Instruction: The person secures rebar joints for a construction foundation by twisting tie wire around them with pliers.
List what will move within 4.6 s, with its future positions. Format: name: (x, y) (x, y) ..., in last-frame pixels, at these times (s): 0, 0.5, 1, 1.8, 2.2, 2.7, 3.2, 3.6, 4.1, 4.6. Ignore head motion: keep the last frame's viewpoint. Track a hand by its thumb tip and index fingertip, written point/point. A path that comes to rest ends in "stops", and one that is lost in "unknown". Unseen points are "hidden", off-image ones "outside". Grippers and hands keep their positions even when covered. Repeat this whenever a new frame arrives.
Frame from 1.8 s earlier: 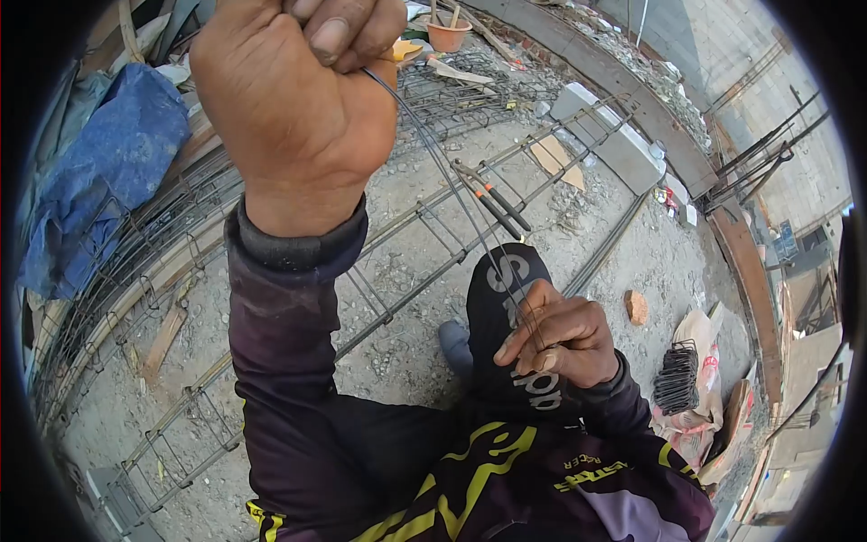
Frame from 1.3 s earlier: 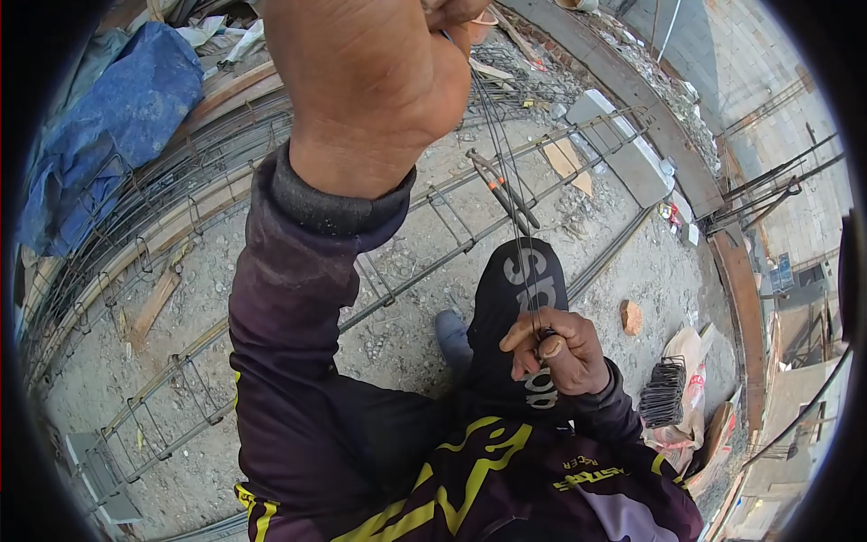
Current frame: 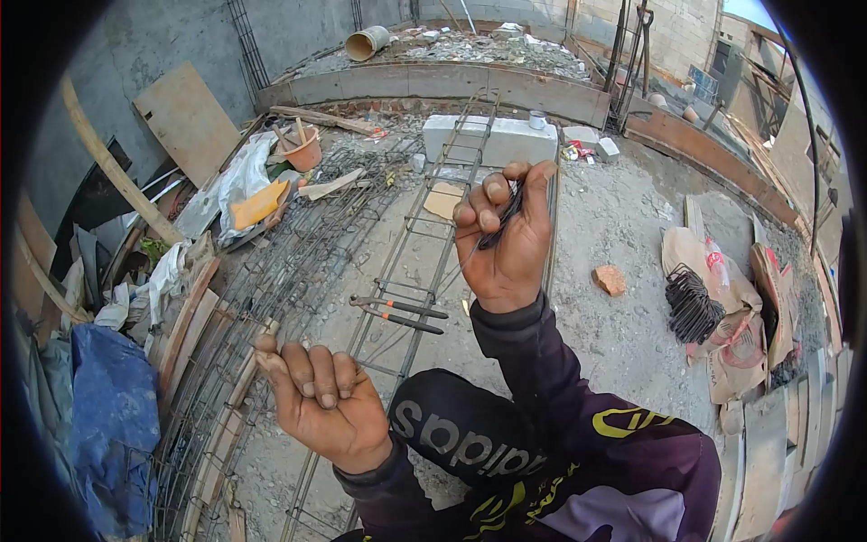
bundle of thin tie wire: (503, 220) (411, 344) (346, 429) hidden hidden (370, 368) (411, 368) (419, 367) (361, 362) (351, 359)
left hand: (262, 356)/(264, 335) (236, 398)/(235, 376) (202, 433)/(197, 420) (211, 429)/(208, 418) (236, 417)/(239, 406) (306, 359)/(308, 353) (321, 391)/(322, 384) (337, 372)/(339, 366) (346, 366)/(356, 365) (335, 361)/(342, 372)
right hand: (554, 169)/(519, 181) (391, 306)/(406, 327) (332, 444)/(357, 443) (306, 432)/(349, 443) (333, 409)/(367, 413) (372, 376)/(370, 371) (395, 323)/(374, 300) (381, 345)/(359, 320) (394, 366)/(372, 357) (385, 365)/(359, 355)

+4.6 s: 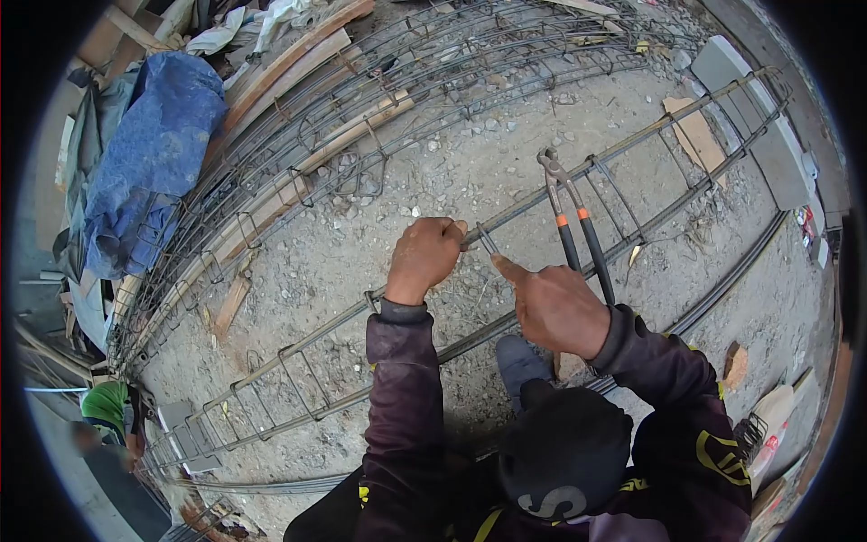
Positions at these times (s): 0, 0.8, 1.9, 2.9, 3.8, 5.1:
pliers with black and orange handles: (574, 222) (574, 222) (574, 222) (581, 222) hidden (644, 188)
bundle of thin tie wire: (486, 244) (491, 243) (482, 217) (548, 161) (483, 180) (550, 207)
left hand: (462, 225)/(459, 240) (471, 225)/(473, 221) (479, 231)/(477, 228) (481, 224)/(473, 230) (481, 225)/(469, 234) (482, 223)/(478, 218)
right hand: (528, 299)/(504, 254) (518, 296)/(506, 251) (496, 212)/(495, 206) (575, 236)/(596, 191) (519, 170)/(481, 171) (528, 179)/(508, 175)

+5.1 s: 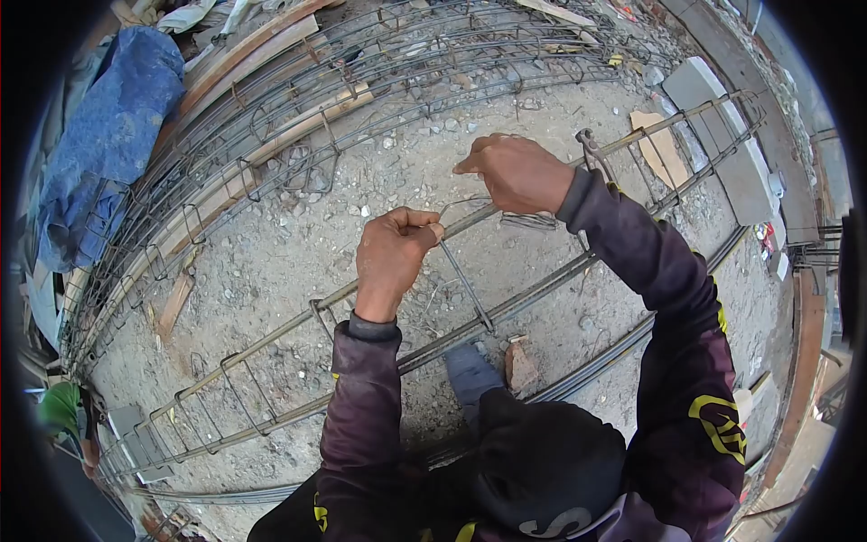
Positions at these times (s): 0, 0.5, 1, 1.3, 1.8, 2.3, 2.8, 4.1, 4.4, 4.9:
pliers with black and orange handles: (597, 165) (597, 165) (597, 165) (597, 165) (597, 165) (597, 165) (597, 165) (597, 165) (609, 200) (617, 179)
bundle of thin tie wire: (512, 214) (511, 222) (465, 225) (467, 225) (469, 227) (471, 228) (448, 230) (454, 156) (452, 143) (452, 143)
left hand: (437, 228)/(434, 222) (436, 229)/(433, 226) (435, 229)/(434, 228) (436, 230)/(434, 231) (436, 231)/(434, 232) (436, 230)/(435, 231) (436, 232)/(434, 227) (439, 241)/(400, 202) (446, 255)/(421, 250) (443, 253)/(443, 240)
right hand: (491, 184)/(469, 178) (527, 239)/(535, 203) (497, 254)/(494, 222) (469, 258)/(459, 236) (469, 258)/(458, 248) (481, 252)/(451, 243) (472, 237)/(466, 237) (432, 163)/(416, 113) (609, 231)/(628, 181) (622, 228)/(601, 193)

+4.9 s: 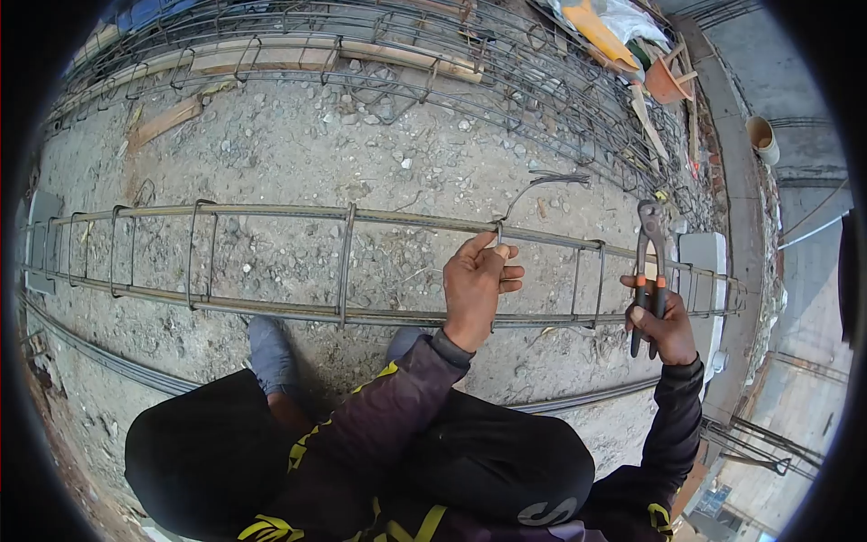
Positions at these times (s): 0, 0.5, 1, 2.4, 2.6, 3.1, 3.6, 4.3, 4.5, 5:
pliers with black and orange handles: (650, 279) (578, 194) (552, 172) (561, 180) (572, 215) (565, 241) (557, 219) (550, 202) (567, 198) (556, 191)
bundle of thin tie wire: (551, 179) (551, 179) (551, 179) (508, 150) (536, 161) (558, 184) hidden hidden hidden (497, 152)
left hand: (502, 246)/(497, 234) (499, 247)/(498, 234) (499, 247)/(502, 235) (497, 246)/(502, 238) (501, 246)/(508, 244) (498, 271)/(499, 248) (581, 244)/(577, 170) (598, 194)/(574, 161) (600, 204)/(594, 178) (569, 180)/(564, 167)
right hand: (636, 312)/(630, 280) (631, 193)/(579, 160) (592, 144)/(545, 119) (597, 169)/(581, 148) (616, 215)/(614, 199) (605, 255)/(604, 236) (608, 248)/(627, 237) (616, 213)/(632, 194) (611, 170)/(604, 143) (626, 175)/(623, 165)

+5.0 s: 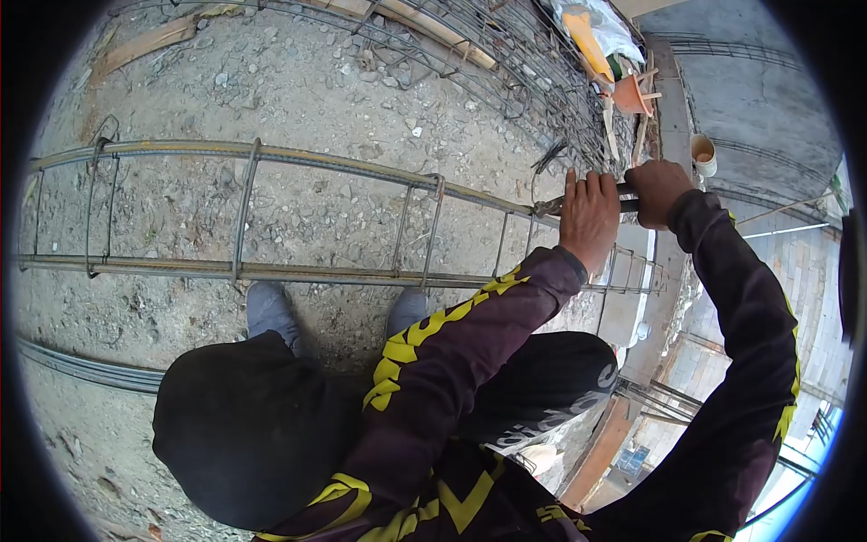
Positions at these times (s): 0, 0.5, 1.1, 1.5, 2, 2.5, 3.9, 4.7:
pliers with black and orange handles: (596, 202) (589, 201) (596, 197) (586, 199) (595, 210) (604, 221) (558, 270) (555, 267)
bundle of thin tie wire: (549, 157) hidden hidden hidden hidden hidden (568, 219) (556, 191)
left hand: (610, 199)/(609, 190) (608, 195)/(605, 169) (607, 196)/(607, 181) (607, 195)/(604, 182) (611, 227)/(608, 206) (587, 129)/(568, 95) (593, 179)/(584, 176) (568, 151)/(559, 137)
right hand: (645, 205)/(642, 197) (637, 208)/(639, 200) (637, 186)/(635, 177) (622, 183)/(632, 183) (616, 234)/(622, 233) (626, 239)/(636, 228) (565, 298)/(568, 266) (530, 213)/(512, 189)

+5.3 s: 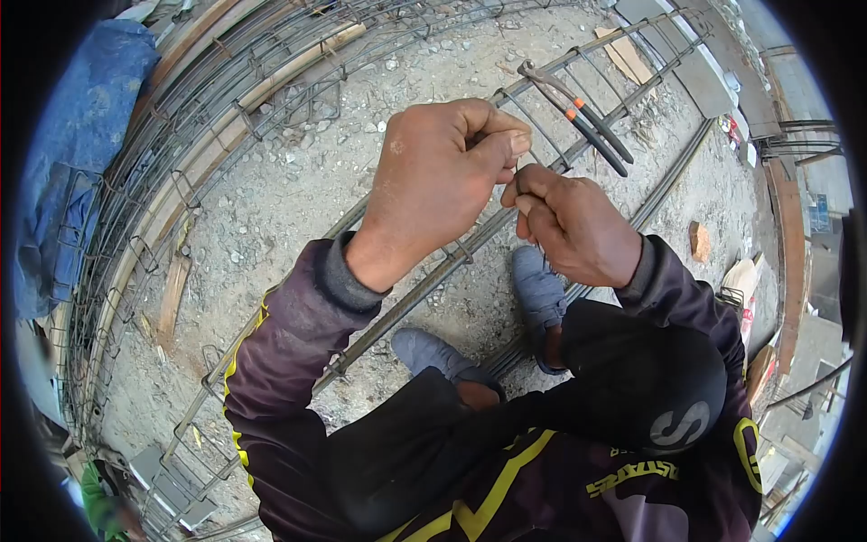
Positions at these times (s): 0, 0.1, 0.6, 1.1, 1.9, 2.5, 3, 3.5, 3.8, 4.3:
bundle of thin tie wire: (518, 179) (500, 196) (478, 248) (494, 245) (490, 298) (470, 271) (473, 268) (493, 279) (487, 273) (490, 280)
left hand: (515, 138)/(513, 131) (481, 135)/(478, 127) (401, 166)/(401, 176) (403, 170)/(384, 147) (472, 298)/(463, 276) (452, 268)/(444, 262) (436, 281)/(452, 264) (458, 238)/(456, 267) (457, 250)/(453, 273) (469, 239)/(453, 273)
right hand: (516, 223)/(517, 220) (502, 250)/(499, 243) (476, 260)/(470, 245) (487, 260)/(473, 251) (501, 305)/(487, 315) (479, 278)/(470, 276) (479, 285)/(469, 248) (476, 279)/(462, 250) (470, 276)/(468, 252) (471, 281)/(470, 253)

